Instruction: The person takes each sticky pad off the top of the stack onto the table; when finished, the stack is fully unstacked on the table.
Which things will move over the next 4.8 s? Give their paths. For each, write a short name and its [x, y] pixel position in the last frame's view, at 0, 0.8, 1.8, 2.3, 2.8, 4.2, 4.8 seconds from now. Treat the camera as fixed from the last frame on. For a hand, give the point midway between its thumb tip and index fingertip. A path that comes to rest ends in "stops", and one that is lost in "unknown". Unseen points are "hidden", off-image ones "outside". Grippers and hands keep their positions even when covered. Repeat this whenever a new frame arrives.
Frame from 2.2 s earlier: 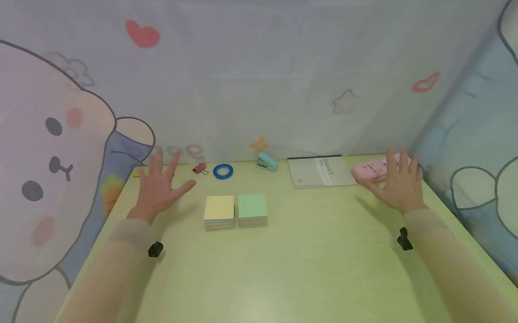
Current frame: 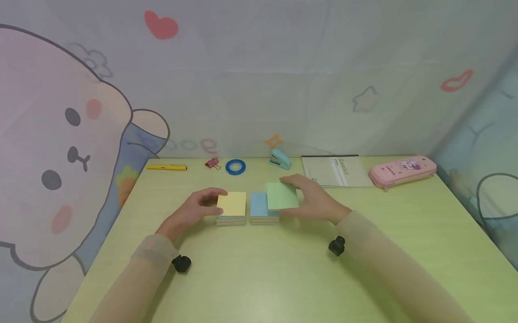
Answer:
green sticky pad: [282, 196] [298, 210] [294, 211] hidden hidden [293, 211] [293, 211]
blue sticky pad: [261, 205] [261, 205] [261, 205] [261, 205] [263, 205] [325, 209] [323, 212]
right hand: [278, 194] [292, 208] [287, 209] [269, 199] [257, 204] [313, 206] [311, 209]

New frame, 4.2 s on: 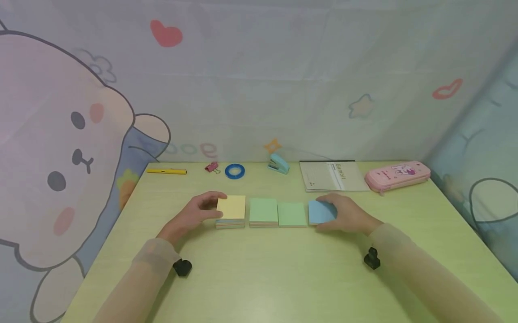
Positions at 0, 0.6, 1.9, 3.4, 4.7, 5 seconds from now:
green sticky pad: [263, 210] [263, 210] [263, 210] [271, 202] [354, 208] [354, 212]
right hand: [311, 209] [309, 212] [298, 200] [266, 201] [341, 206] [343, 209]

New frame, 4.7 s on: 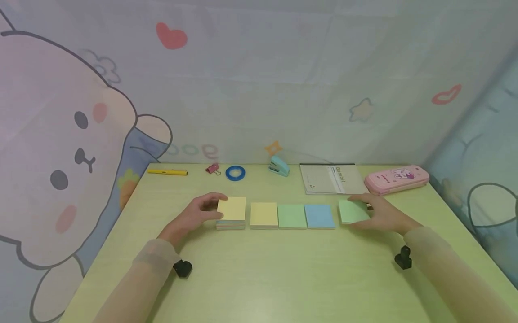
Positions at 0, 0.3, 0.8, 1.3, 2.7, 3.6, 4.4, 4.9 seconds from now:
yellow sticky pad: [264, 214] [264, 214] [264, 214] [264, 214] [264, 214] [263, 214] [275, 206] [325, 202]
right hand: [341, 209] [343, 212] [339, 213] [335, 212] [297, 196] [259, 212] [267, 206] [314, 201]

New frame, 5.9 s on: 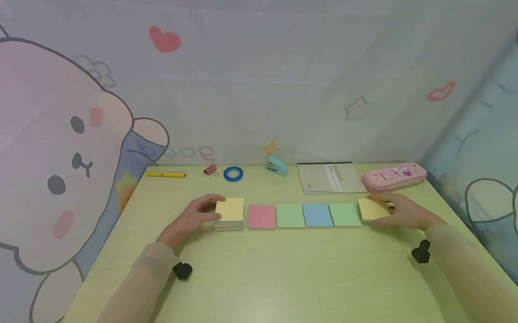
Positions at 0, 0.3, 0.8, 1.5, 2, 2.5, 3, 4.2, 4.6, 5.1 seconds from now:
yellow sticky pad: [230, 209] [230, 209] [230, 209] [230, 209] [230, 209] [230, 209] [230, 209] [238, 205] [256, 220] [268, 251]
right hand: [361, 206] [361, 211] [358, 211] [356, 211] [357, 210] [350, 197] [266, 195] [239, 205] [258, 220] [267, 246]

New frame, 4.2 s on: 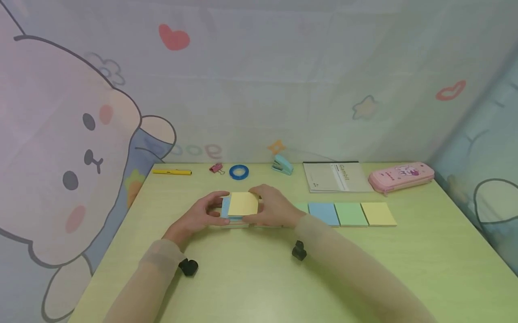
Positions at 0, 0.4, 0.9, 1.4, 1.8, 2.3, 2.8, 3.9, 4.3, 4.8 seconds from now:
yellow sticky pad: [244, 204] [263, 218] [274, 249] [276, 253] [272, 249] [269, 246] [267, 242] stops
right hand: [246, 203] [264, 219] [274, 245] [283, 247] [281, 245] [279, 241] [277, 238] [276, 237] [276, 237] [271, 226]

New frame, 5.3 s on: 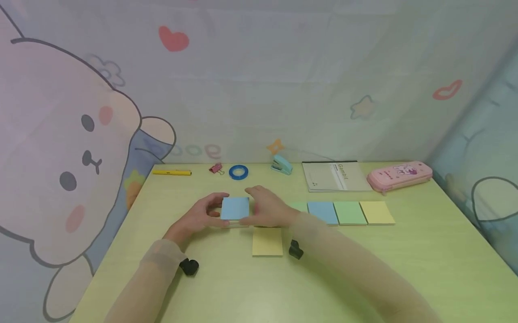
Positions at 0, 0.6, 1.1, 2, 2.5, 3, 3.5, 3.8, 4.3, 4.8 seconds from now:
blue sticky pad: [236, 208] [235, 208] [259, 206] [306, 251] [307, 251] [304, 246] [298, 242] stops
right hand: [242, 203] [235, 207] [258, 206] [301, 246] [311, 245] [308, 240] [304, 236] [304, 235] [301, 229] [259, 204]

